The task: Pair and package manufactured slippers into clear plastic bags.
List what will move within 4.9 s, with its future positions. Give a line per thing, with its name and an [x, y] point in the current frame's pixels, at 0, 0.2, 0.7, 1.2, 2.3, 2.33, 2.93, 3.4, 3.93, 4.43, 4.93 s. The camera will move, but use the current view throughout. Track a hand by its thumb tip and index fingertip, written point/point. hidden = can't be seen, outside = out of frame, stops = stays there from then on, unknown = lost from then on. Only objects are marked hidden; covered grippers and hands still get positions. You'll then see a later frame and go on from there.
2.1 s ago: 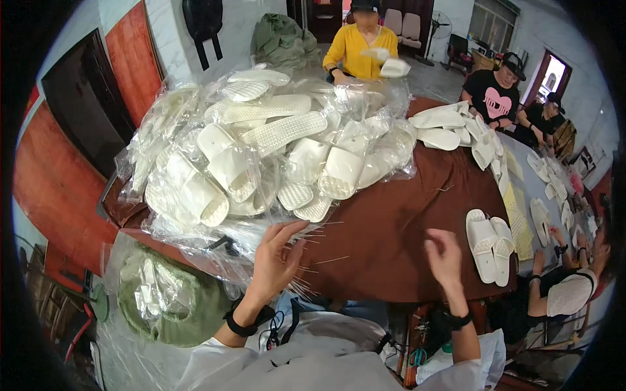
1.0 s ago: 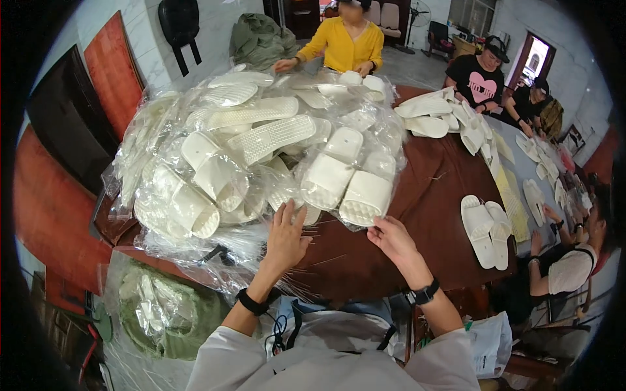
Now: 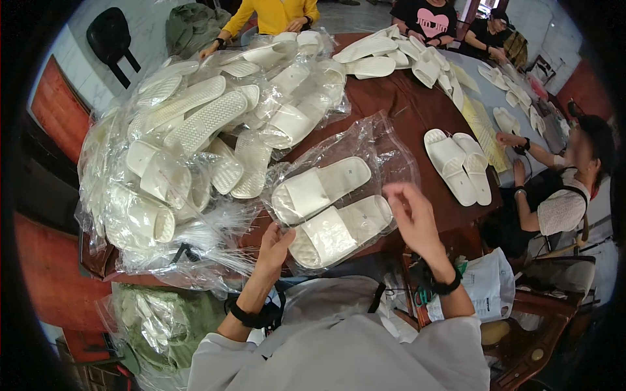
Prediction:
pair of white slippers: [331, 210] [330, 207] [300, 190] [301, 195] [262, 182] [261, 182] [290, 183] [279, 177] [361, 155] [455, 114] [454, 128]
clear plastic bag: [344, 191] [340, 196] [317, 183] [302, 182] [194, 158] [185, 155] [135, 193] [159, 201] [169, 212] [267, 218] [338, 221]
left hand: [294, 230]/[291, 218] [287, 227]/[285, 211] [258, 157]/[270, 152] [262, 140]/[277, 138] [116, 126]/[132, 117] [105, 130]/[119, 119] [58, 215]/[62, 197] [83, 244]/[84, 232] [97, 242]/[96, 223] [137, 228]/[138, 214] [261, 193]/[272, 195]
right hand: [391, 202]/[387, 196] [401, 196]/[396, 192] [357, 221]/[350, 209] [333, 221]/[339, 190] [300, 219]/[309, 213] [305, 219]/[315, 213] [326, 206]/[330, 177] [288, 175]/[291, 168] [378, 156]/[379, 143] [464, 118]/[469, 118] [446, 143]/[447, 139]

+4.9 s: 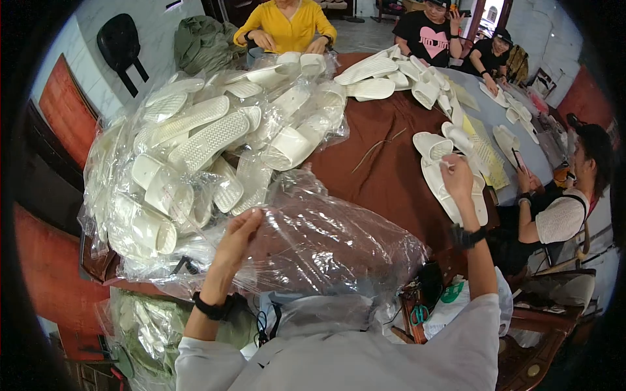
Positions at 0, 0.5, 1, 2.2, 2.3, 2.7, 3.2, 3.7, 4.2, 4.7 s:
clear plastic bag: [328, 244] [344, 245] [351, 239] [360, 245] [361, 244] [365, 246] [379, 227] [378, 216] [381, 206] [387, 203]
left hand: [259, 212]/[270, 215] [310, 209]/[312, 217] [297, 214]/[292, 223] [351, 179]/[352, 180] [345, 175]/[345, 177] [337, 173]/[335, 177] [322, 232]/[319, 207] [330, 226]/[314, 193] [368, 245]/[362, 205] [361, 242]/[359, 200]
right hand: [443, 164]/[445, 160] [362, 187]/[361, 187] [386, 207]/[385, 208] [399, 242]/[399, 240] [408, 247]/[408, 247] [420, 250]/[421, 251] [439, 229]/[439, 236] [436, 223]/[436, 229] [435, 211]/[437, 215] [439, 187]/[444, 191]

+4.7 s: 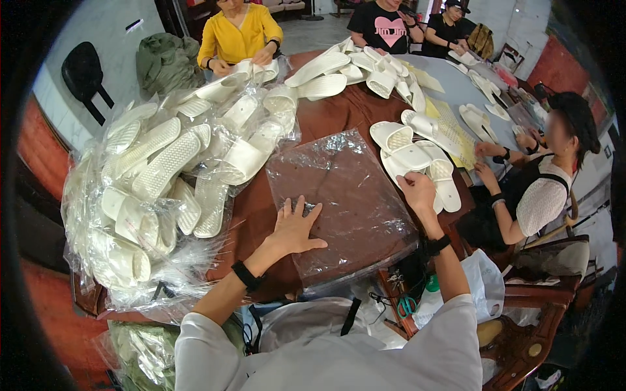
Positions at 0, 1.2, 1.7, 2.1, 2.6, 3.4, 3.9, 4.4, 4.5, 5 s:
clear plastic bag: [342, 203] [282, 229] stops
pair of white slippers: [198, 205] [198, 205] [198, 205] [195, 202] [227, 226] [246, 237] [243, 235] [229, 224] [225, 220] [195, 192]
clear plastic bag: [201, 206] [201, 206] [201, 206] [194, 202] [212, 205] [237, 222] [243, 222] [217, 205] [215, 198] [187, 153]
left hand: [326, 246]/[318, 204] [283, 308]/[282, 256] [200, 255]/[201, 223] [182, 195]/[186, 189] [89, 158]/[113, 144] [149, 206]/[145, 181] [280, 181]/[272, 183] [198, 139]/[204, 143] [180, 133]/[188, 137] [110, 111]/[117, 109]
right hand: [401, 177]/[407, 180] [375, 210]/[375, 205] [246, 262]/[245, 253] [252, 251]/[252, 243] [259, 242]/[262, 215] [274, 217]/[278, 217] [263, 223]/[264, 216] [287, 220]/[285, 216] [291, 213]/[293, 214] [274, 133]/[271, 131]

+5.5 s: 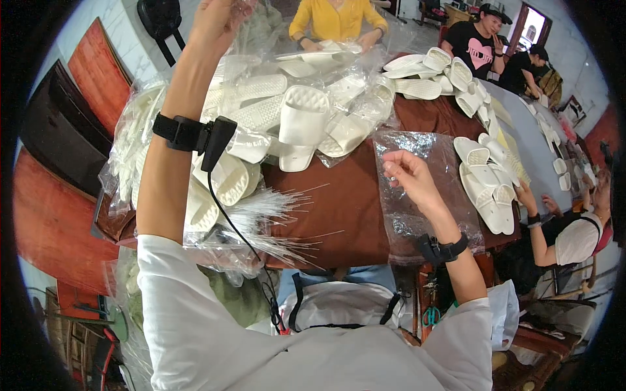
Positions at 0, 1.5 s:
clear plastic bag: [289, 64] [376, 197]
left hand: outside [279, 136]/[284, 139]
right hand: [388, 164]/[384, 161] [436, 261]/[439, 263]

